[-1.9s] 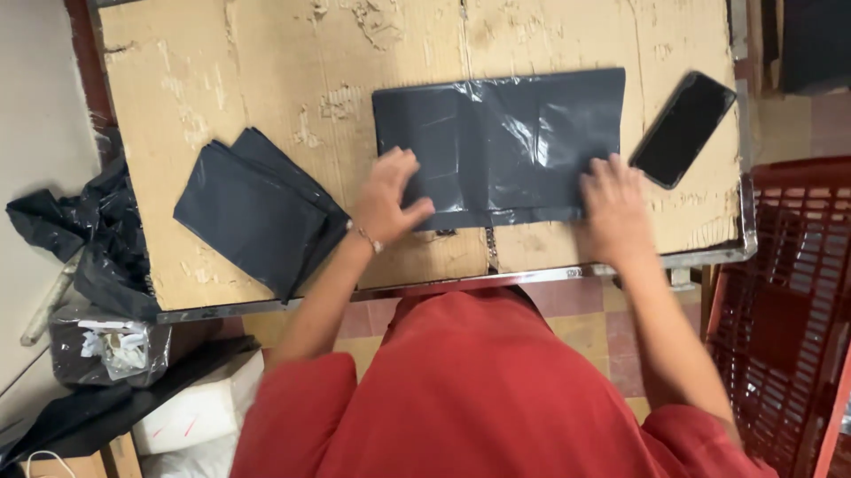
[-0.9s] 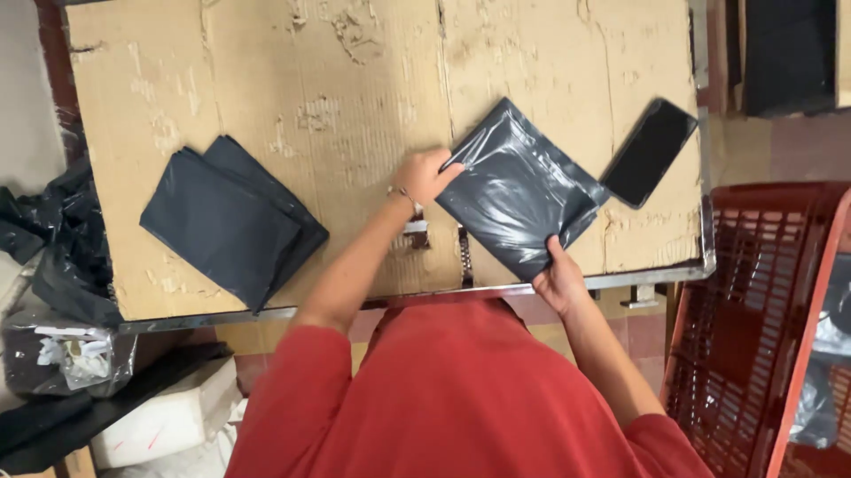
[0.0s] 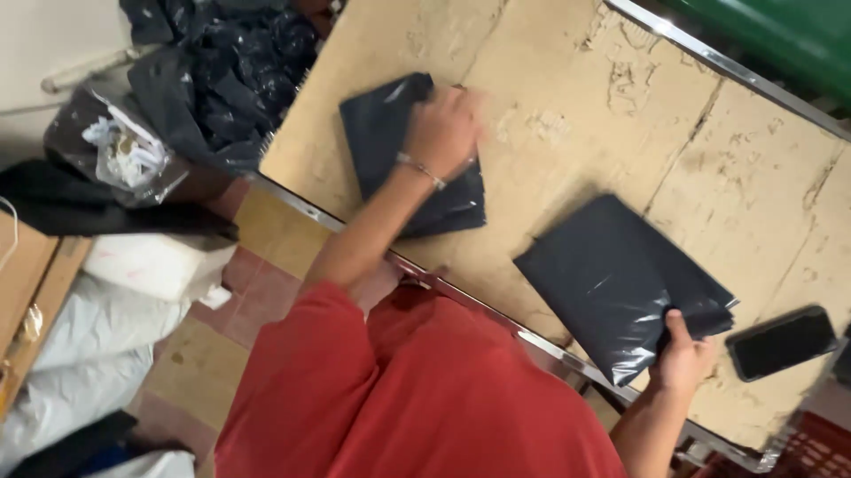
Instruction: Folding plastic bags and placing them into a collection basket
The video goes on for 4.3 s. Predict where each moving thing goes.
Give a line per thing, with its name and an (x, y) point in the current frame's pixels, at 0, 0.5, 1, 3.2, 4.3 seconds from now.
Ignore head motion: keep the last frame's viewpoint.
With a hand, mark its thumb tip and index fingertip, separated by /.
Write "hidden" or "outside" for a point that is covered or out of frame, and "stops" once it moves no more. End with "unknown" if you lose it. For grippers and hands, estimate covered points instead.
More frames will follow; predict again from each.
black plastic bag: (622, 285) (600, 309) (457, 144) hidden hidden
folded black plastic bag: (406, 157) (433, 164) (404, 190) hidden hidden
left hand: (490, 127)/(481, 105) (430, 96)/(423, 95) (395, 93)/(397, 82) (557, 256)/(559, 255) (379, 194)/(382, 200)
right hand: (675, 313)/(691, 304) (642, 335)/(653, 329) (488, 202)/(500, 200) outside (571, 48)/(583, 45)

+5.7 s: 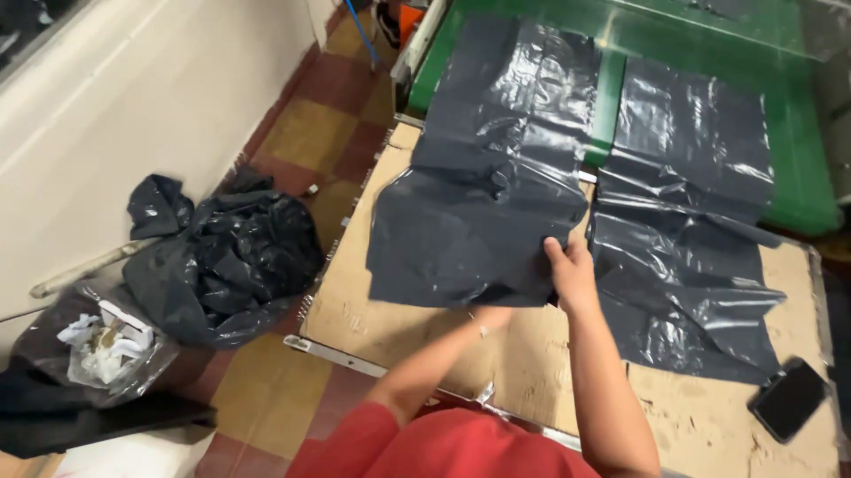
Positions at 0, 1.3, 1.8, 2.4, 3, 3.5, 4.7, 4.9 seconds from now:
black plastic bag: (489, 179) (546, 200) (510, 193) (513, 212) (509, 212) (516, 217) (502, 222) (504, 219)
left hand: (526, 316)/(517, 311) (393, 169)/(415, 175) (399, 267)/(390, 266) (408, 282)/(392, 279) (397, 275)/(389, 280) (390, 295)/(392, 285) (507, 227)/(505, 207) (492, 214)/(497, 207)
right hand: (546, 238)/(549, 243) (666, 219)/(647, 212) (561, 298)/(572, 300) (579, 323)/(577, 319) (591, 308)/(593, 305) (570, 339)/(586, 320) (548, 190)/(580, 182) (552, 185)/(569, 192)

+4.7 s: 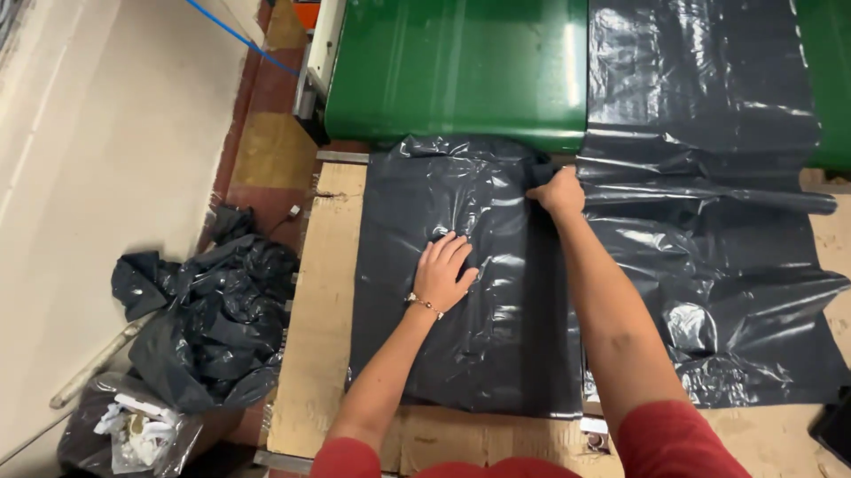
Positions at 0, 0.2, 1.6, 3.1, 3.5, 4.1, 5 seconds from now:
black plastic bag: (465, 276) (467, 277) (470, 341) (412, 342) (398, 341) stops
black plastic bag: (705, 199) (705, 199) (705, 199) (705, 199) (694, 275) (700, 313) outside
left hand: (477, 270)/(471, 245) (456, 259)/(460, 250) (354, 369)/(364, 362) (392, 312)/(377, 306) (587, 254)/(562, 254) (580, 328)/(572, 319) outside
right hand: (528, 194)/(566, 174) (529, 193)/(554, 192) (575, 412)/(561, 401) (785, 355)/(806, 347) (823, 282)/(839, 282) (798, 412)/(781, 389) outside

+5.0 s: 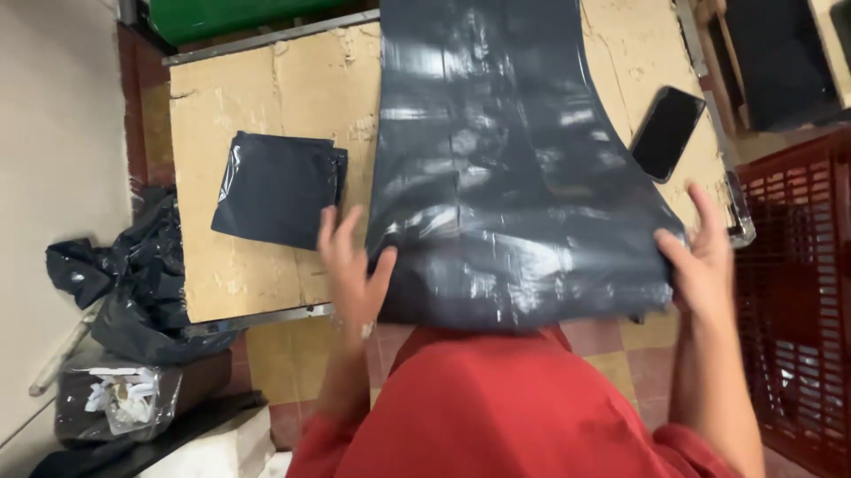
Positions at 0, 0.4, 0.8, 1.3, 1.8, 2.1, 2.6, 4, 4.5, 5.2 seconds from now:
black plastic bag: (499, 173) (515, 151) (489, 91) (480, 107) (471, 114) (473, 125) (482, 119) (497, 171) (545, 179) (544, 180)
left hand: (395, 250)/(372, 260) (363, 177)/(385, 184) (397, 184)/(393, 184) (399, 224)/(384, 217) (483, 192)/(464, 154) (500, 160)/(486, 123) (412, 105)/(445, 99) (427, 248)/(425, 253) (484, 175)/(488, 169) (500, 154)/(475, 143)
right hand: (657, 235)/(681, 189) (729, 139)/(702, 133) (580, 164)/(608, 147) (592, 184)/(604, 163) (530, 107)/(548, 72) (525, 57)/(557, 30) (556, 46)/(560, 35) (521, 236)/(512, 210) (560, 226)/(554, 236) (650, 190)/(654, 175)

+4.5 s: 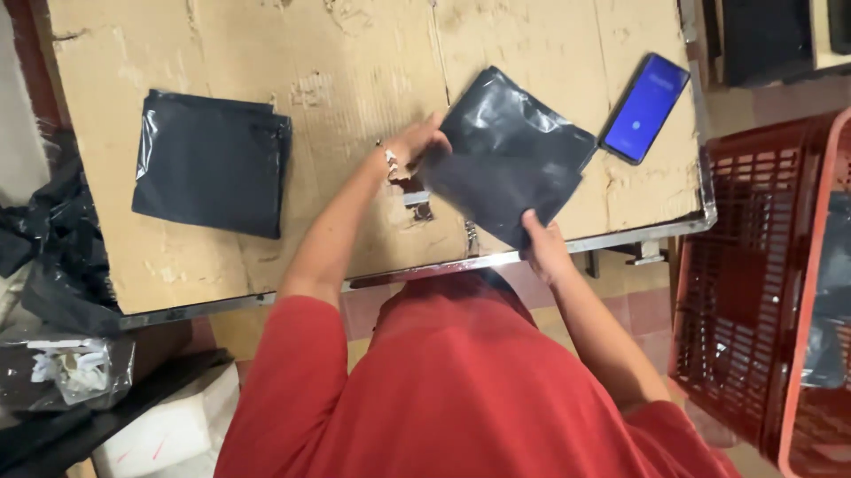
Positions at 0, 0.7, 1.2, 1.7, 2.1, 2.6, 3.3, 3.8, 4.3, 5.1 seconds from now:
black plastic bag: (213, 163) (213, 163) (213, 163) (223, 174) (221, 182) (227, 158) (276, 281) outside (787, 263) (759, 258)
black plastic bag: (509, 157) (507, 160) (509, 181) (375, 233) (200, 173) (191, 161) (279, 295) outside (807, 266) (784, 264)
left hand: (443, 151)/(448, 143) (462, 127)/(434, 113) (461, 170)/(453, 159) (150, 188)/(127, 184) (130, 182)/(143, 192) (152, 173)/(120, 169) (242, 318)/(245, 290) (459, 301)/(454, 279) (469, 268)/(468, 255) (783, 202)/(773, 193)
right hand: (523, 210)/(516, 218) (617, 176)/(622, 159) (572, 175)/(607, 116) (402, 200)/(418, 201) (180, 140)/(188, 137) (189, 253)/(160, 213) (339, 266)/(320, 232) outside (782, 290)/(780, 292) (746, 292)/(750, 298)

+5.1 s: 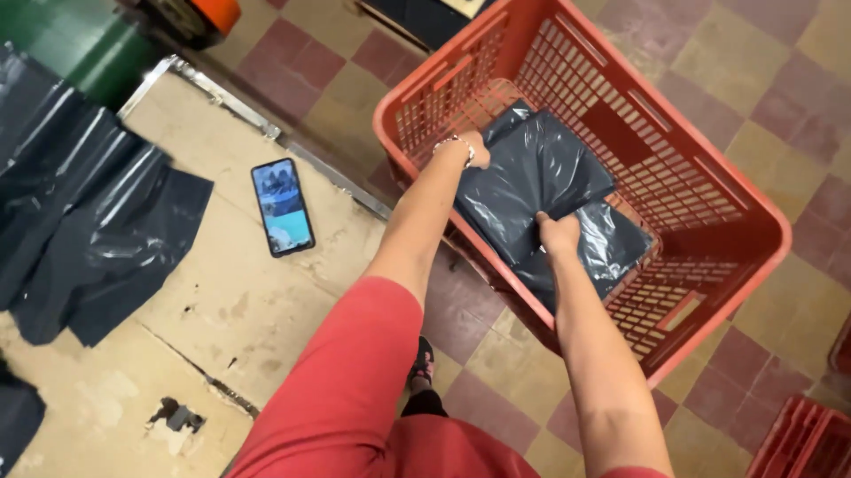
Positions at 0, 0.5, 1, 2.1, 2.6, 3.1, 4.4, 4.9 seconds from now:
black plastic bag: (535, 179) (515, 185) hidden hidden hidden hidden hidden hidden
black plastic bag: (535, 179) (517, 183) hidden hidden hidden hidden hidden hidden
black plastic bag: (16, 418) (16, 418) (16, 418) (64, 439) outside (117, 423) (173, 470) outside
left hand: (472, 150)/(468, 146) (483, 184)/(485, 171) outside outside outside outside outside outside
right hand: (541, 216)/(555, 214) (545, 216)/(562, 217) (97, 361)/(97, 344) (82, 462)/(110, 438) outside (70, 361)/(80, 351) outside outside

